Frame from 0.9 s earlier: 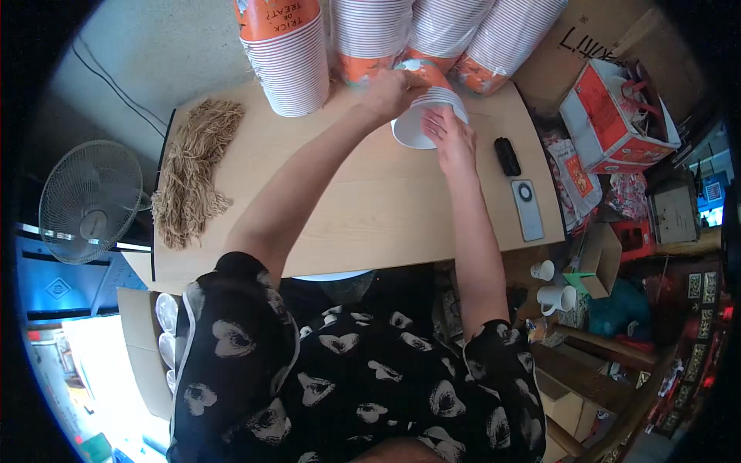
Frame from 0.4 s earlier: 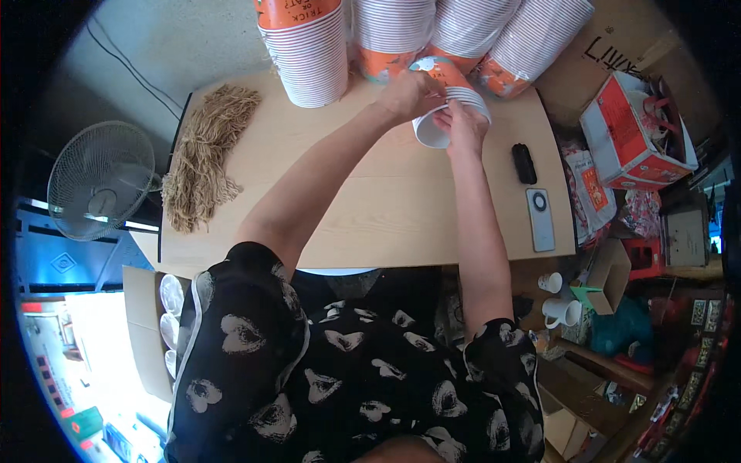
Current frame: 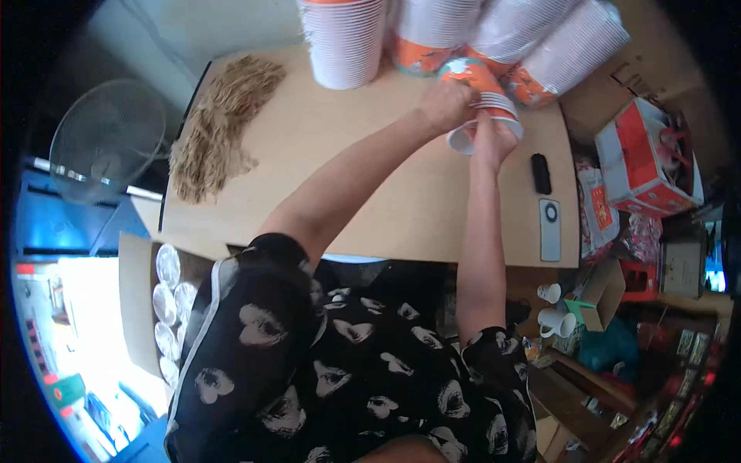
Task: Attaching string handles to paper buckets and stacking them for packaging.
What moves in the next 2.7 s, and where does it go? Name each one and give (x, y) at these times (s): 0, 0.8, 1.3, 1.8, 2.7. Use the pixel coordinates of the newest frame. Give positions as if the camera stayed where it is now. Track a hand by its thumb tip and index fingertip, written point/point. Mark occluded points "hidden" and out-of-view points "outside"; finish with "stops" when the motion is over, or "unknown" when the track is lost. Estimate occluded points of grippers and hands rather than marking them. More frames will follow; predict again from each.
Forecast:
orange and white paper bucket: (483, 131) (369, 147) (344, 152) stops
short stack of orange paper buckets: (480, 93) (412, 112) stops
tan string handle: hidden hidden hidden (240, 148) (294, 224)
left hand: (475, 111)/(476, 101) (272, 147)/(266, 145) (256, 155)/(254, 158) (257, 162)/(253, 161) (324, 263)/(323, 251)
right hand: (483, 108)/(479, 114) (347, 180)/(351, 183) (318, 199)/(316, 192) (309, 247)/(308, 244) (306, 242)/(295, 228)

